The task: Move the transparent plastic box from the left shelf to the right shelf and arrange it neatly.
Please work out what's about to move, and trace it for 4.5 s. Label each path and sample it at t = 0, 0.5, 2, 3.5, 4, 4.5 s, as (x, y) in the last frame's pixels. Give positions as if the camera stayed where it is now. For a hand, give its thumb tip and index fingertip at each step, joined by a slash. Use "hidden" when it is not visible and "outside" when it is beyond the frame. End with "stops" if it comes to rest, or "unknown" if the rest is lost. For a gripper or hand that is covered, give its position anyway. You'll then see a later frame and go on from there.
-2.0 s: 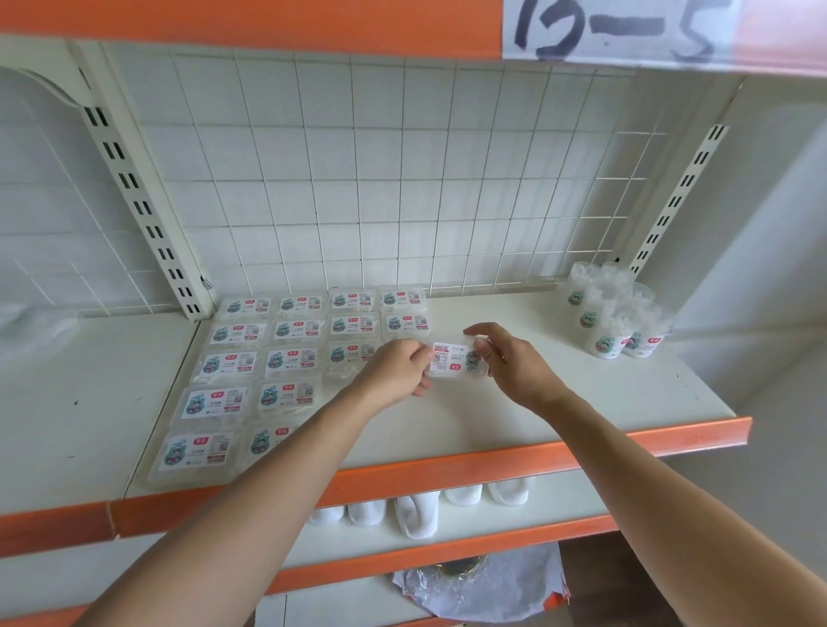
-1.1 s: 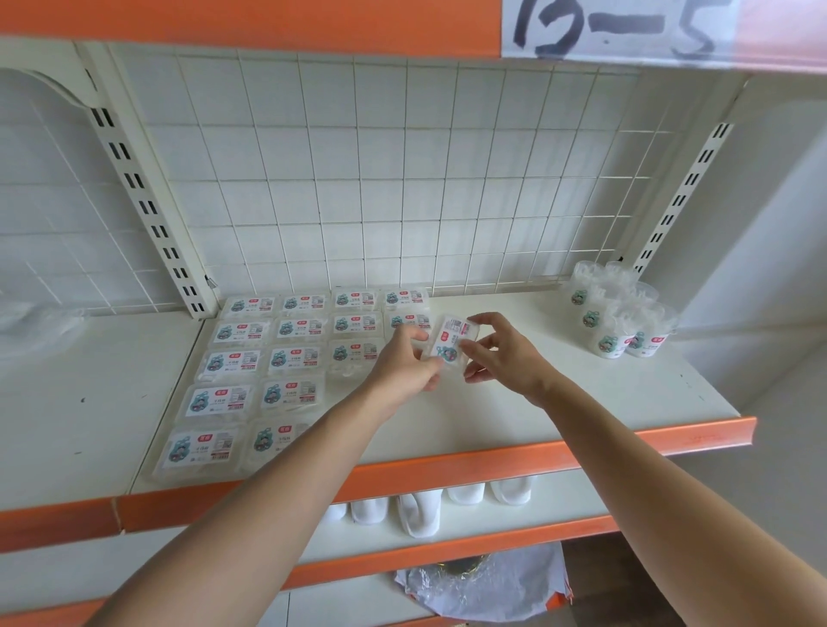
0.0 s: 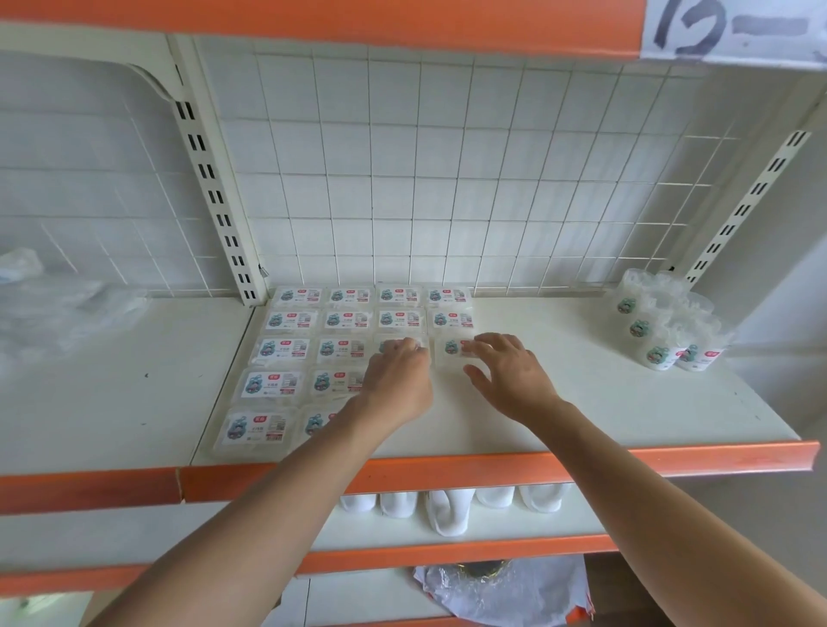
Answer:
left hand: (412, 368)/(417, 363) (411, 370)/(415, 359) (305, 356)/(292, 320) outside outside outside
right hand: (468, 367)/(466, 346) (463, 364)/(459, 340) (351, 376)/(362, 325) (11, 307)/(45, 261) outside outside/(1, 235)

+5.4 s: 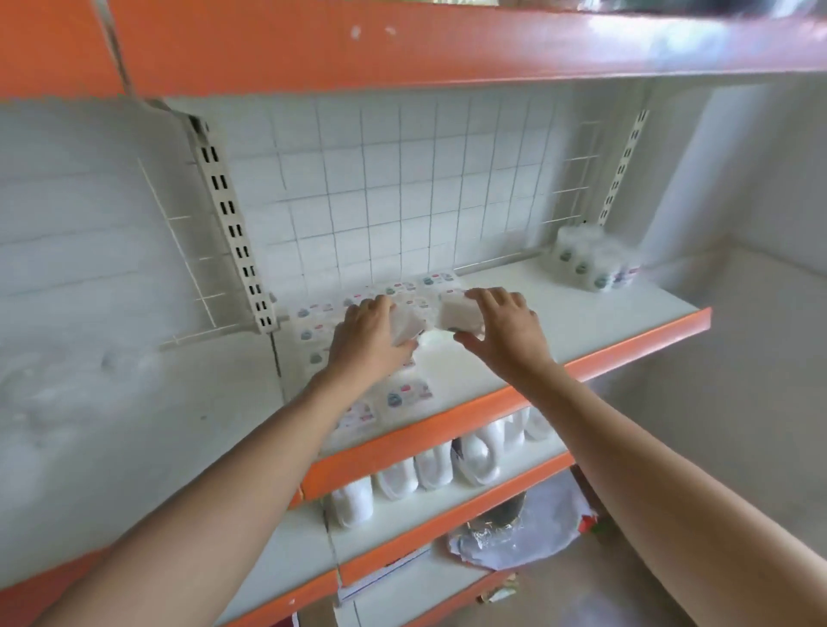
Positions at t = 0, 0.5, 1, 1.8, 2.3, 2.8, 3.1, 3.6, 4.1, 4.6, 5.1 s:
round clear plastic container with label: (461, 314) (640, 302) (649, 274) (675, 273) (687, 268) (693, 265) (689, 272) (677, 281) (674, 277) (682, 276) (682, 276)
round clear plastic container with label: (404, 323) (583, 309) (583, 281) (603, 283) (616, 285) stops
left hand: (418, 341)/(389, 310) (603, 330)/(572, 288) (602, 300)/(572, 272) (653, 299)/(650, 259) (681, 280)/(659, 270) (690, 284)/(675, 273) (689, 293)/(666, 277) (668, 304)/(653, 281) (666, 299)/(649, 275) (646, 284)/(641, 258) (606, 296)/(593, 271)
right hand: (457, 335)/(471, 294) (636, 319)/(650, 283) (645, 288)/(656, 261) (667, 293)/(661, 258) (695, 244)/(686, 249) (691, 242)/(686, 249) (687, 272)/(680, 256) (672, 291)/(670, 269) (666, 285)/(659, 266) (663, 282)/(653, 257) (644, 287)/(632, 266)

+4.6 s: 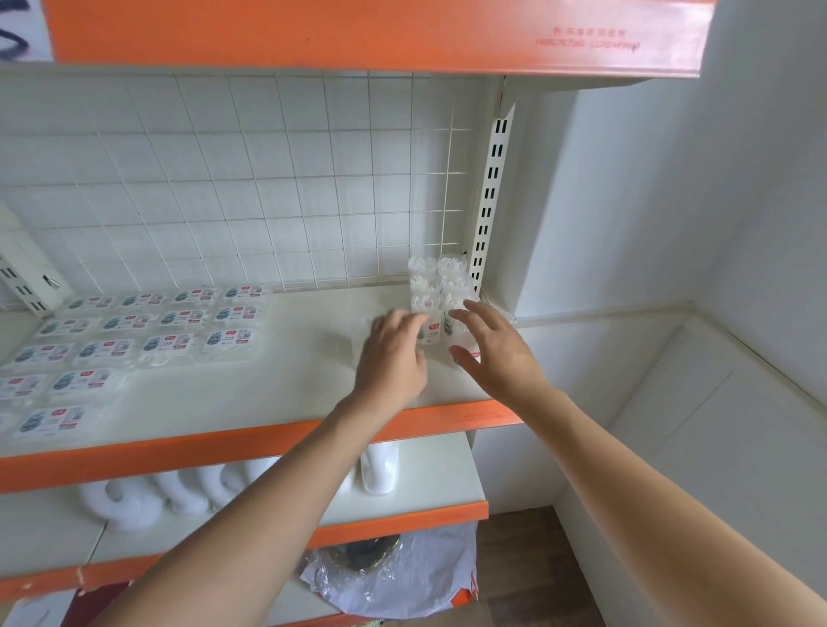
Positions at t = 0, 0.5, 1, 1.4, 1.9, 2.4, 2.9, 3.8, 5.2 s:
round clear plastic container with label: (364, 340) (383, 342) (401, 328) (395, 310) (422, 324) (426, 352) (432, 351) (433, 342) (438, 344)
left hand: (412, 348)/(423, 313) (375, 352)/(378, 317) (412, 332)/(385, 311) (398, 323)/(383, 295) (412, 328)/(404, 324) (430, 370)/(428, 327) (422, 360)/(424, 326) (427, 356)/(426, 314) (412, 286)/(427, 295)
right hand: (454, 349)/(455, 314) (425, 351)/(423, 320) (426, 349)/(426, 320) (423, 308)/(430, 294) (435, 312)/(436, 302) (473, 331)/(466, 313) (475, 349)/(474, 331) (473, 344)/(475, 317) (479, 279)/(466, 291)

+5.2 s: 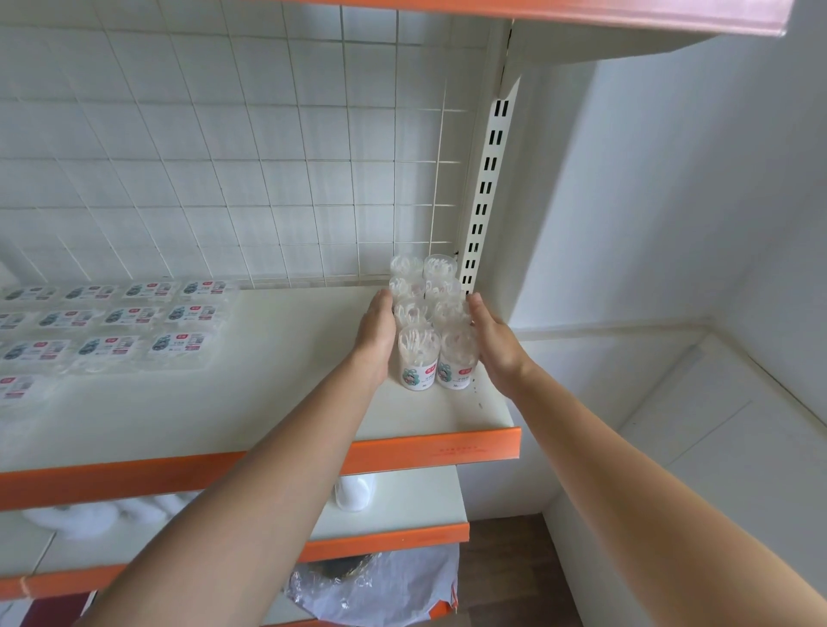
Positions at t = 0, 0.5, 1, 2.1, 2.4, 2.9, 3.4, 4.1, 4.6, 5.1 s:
left hand: (390, 293)/(408, 303) (387, 302)/(405, 303) (410, 332)/(420, 315) (405, 338)/(398, 326) (376, 335)/(357, 313) (44, 403)/(10, 333) outside outside outside outside
right hand: (466, 290)/(453, 298) (466, 297)/(461, 297) (459, 331)/(462, 304) (468, 357)/(474, 321) (427, 352)/(439, 301) (119, 406)/(143, 324) outside outside outside outside

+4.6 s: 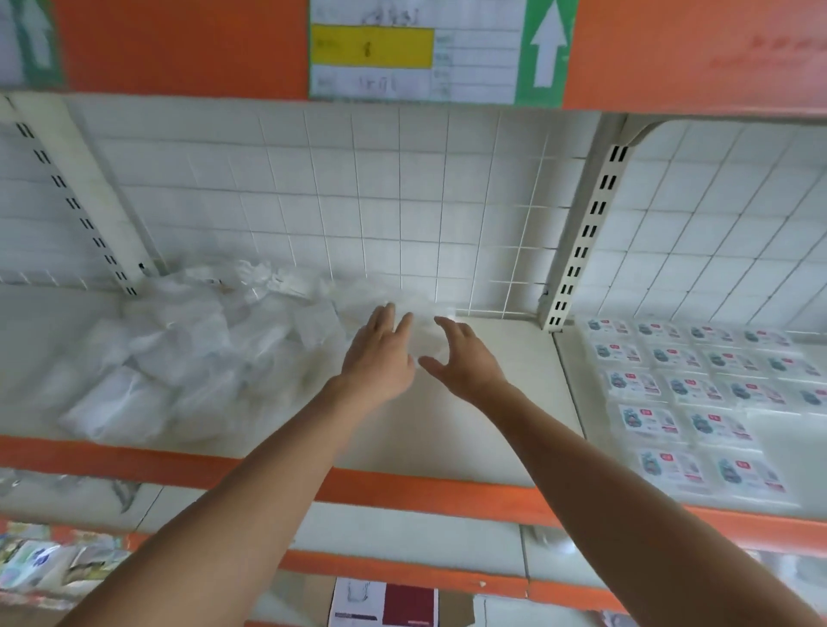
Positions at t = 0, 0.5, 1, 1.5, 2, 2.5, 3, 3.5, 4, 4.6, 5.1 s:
flat clear plastic box with label: hidden (410, 313) (448, 313) (635, 350) outside outside outside outside outside outside outside
flat clear plastic box with label: hidden (429, 346) (476, 339) (687, 388) outside outside outside stops
left hand: (407, 348)/(406, 308) (408, 330)/(401, 313) (439, 329)/(428, 301) (638, 378)/(620, 336) outside outside outside outside outside outside outside
right hand: (420, 358)/(439, 316) (421, 364)/(443, 316) (475, 356)/(492, 320) (681, 407)/(705, 361) outside outside outside outside outside outside outside

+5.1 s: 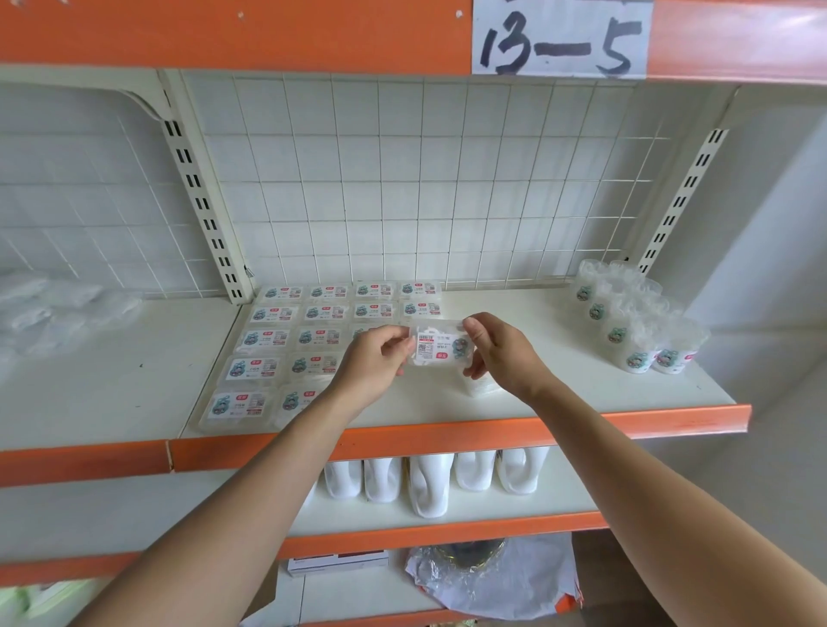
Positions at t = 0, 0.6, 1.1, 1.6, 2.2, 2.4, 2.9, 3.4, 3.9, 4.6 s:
flat clear plastic box with label: (442, 345) (416, 349) (390, 346) (382, 365) (369, 360) stops
flat clear plastic box with label: (479, 381) (479, 381) (479, 381) (479, 381) (479, 381) (479, 381) (479, 381) (480, 379) (462, 358) (462, 350)
left hand: (409, 338)/(418, 339) (391, 318)/(395, 319) (367, 338)/(384, 322) (331, 349)/(350, 337) (329, 379)/(343, 369) (336, 375)/(347, 363) (420, 375)/(426, 369) (442, 391)/(455, 371) (441, 352)/(441, 339) (435, 337)/(423, 336)
right hand: (467, 318)/(462, 339) (426, 350)/(434, 343) (418, 356)/(424, 312) (394, 390)/(400, 358) (383, 378)/(376, 360) (386, 379)/(378, 356) (480, 391)/(488, 346) (488, 404)/(485, 364) (485, 341)/(483, 359) (483, 333)/(482, 339)

